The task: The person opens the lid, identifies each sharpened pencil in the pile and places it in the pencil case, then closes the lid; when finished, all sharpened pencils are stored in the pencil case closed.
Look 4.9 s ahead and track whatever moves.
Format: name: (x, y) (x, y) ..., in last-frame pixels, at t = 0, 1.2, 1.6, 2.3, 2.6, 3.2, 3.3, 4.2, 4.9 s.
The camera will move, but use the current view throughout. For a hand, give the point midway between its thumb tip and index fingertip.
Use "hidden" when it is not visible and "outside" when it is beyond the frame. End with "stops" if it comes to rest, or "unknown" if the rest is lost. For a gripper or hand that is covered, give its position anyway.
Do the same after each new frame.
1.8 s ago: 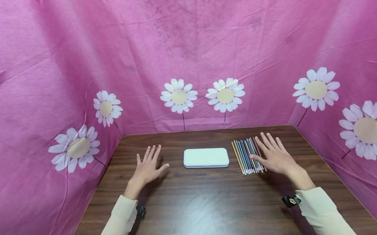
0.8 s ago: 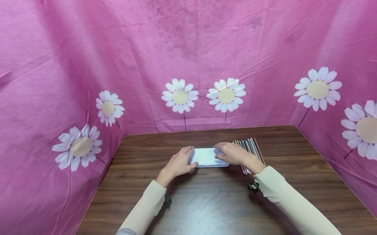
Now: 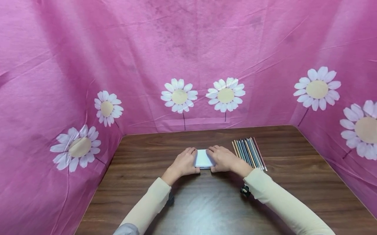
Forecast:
left hand: (202, 161) (196, 158) (191, 158) stops
right hand: (213, 161) (212, 158) (215, 145) (226, 132) (226, 133) (228, 131) (229, 131) (242, 151) (245, 156)

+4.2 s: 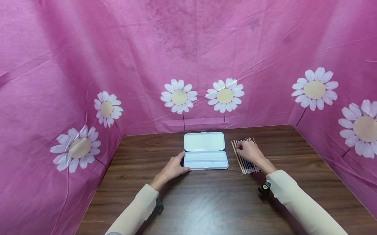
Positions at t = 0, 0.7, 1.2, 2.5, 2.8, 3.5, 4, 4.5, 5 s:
yellow pencil: (237, 157) (237, 157) (237, 157) (221, 143) (213, 145) (207, 156) (206, 160) stops
right hand: (242, 151) (245, 156) (243, 157) (224, 144) (215, 146) (210, 156) (210, 159) (218, 151) (246, 142)

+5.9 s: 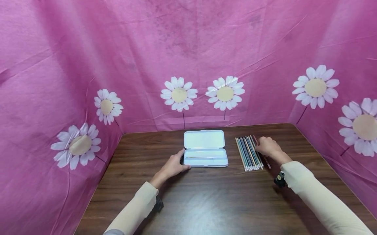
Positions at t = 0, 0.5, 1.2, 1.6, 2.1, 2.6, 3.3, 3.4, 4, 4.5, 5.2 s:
green pencil: (257, 153) (258, 153) (259, 152) (251, 144) (226, 142) (210, 149) (207, 156) stops
right hand: (265, 151) (264, 152) (265, 152) (257, 146) (231, 144) (215, 149) (211, 156) (211, 156) (211, 156) (218, 149) (256, 147)

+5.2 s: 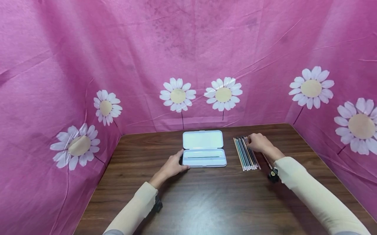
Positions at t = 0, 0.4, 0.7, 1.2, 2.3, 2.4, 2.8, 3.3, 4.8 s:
blue-gray pencil: (252, 153) (252, 153) (253, 153) (253, 152) (220, 144) (216, 144) (206, 148) (205, 153) (204, 155)
right hand: (254, 147) (258, 150) (260, 149) (259, 150) (221, 144) (218, 145) (210, 150) (208, 153) (234, 142)

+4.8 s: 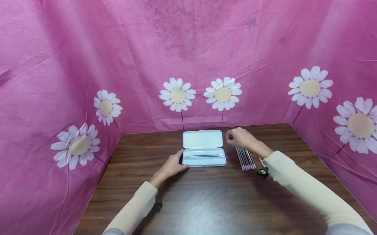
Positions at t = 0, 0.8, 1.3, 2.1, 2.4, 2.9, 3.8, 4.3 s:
cream pencil: hidden (249, 153) (249, 153) (250, 154) (250, 151) (238, 144) (212, 146) (204, 151)
right hand: (233, 142) (251, 148) (254, 150) (255, 151) (254, 149) (239, 143) (213, 147) (206, 152)

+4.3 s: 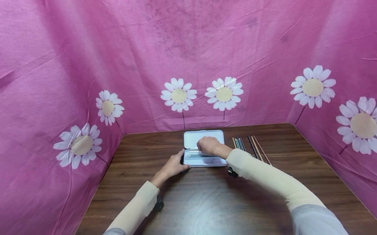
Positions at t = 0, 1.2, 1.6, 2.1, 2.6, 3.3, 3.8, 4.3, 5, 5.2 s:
light blue pencil: (246, 154) (246, 154) (246, 154) (246, 154) (246, 154) (248, 154) (248, 151) (239, 145) (221, 144) (216, 146)
right hand: (207, 152) (212, 150) (227, 143) (246, 144) (252, 148) (251, 151) (252, 148) (241, 144) (222, 145) (217, 147)

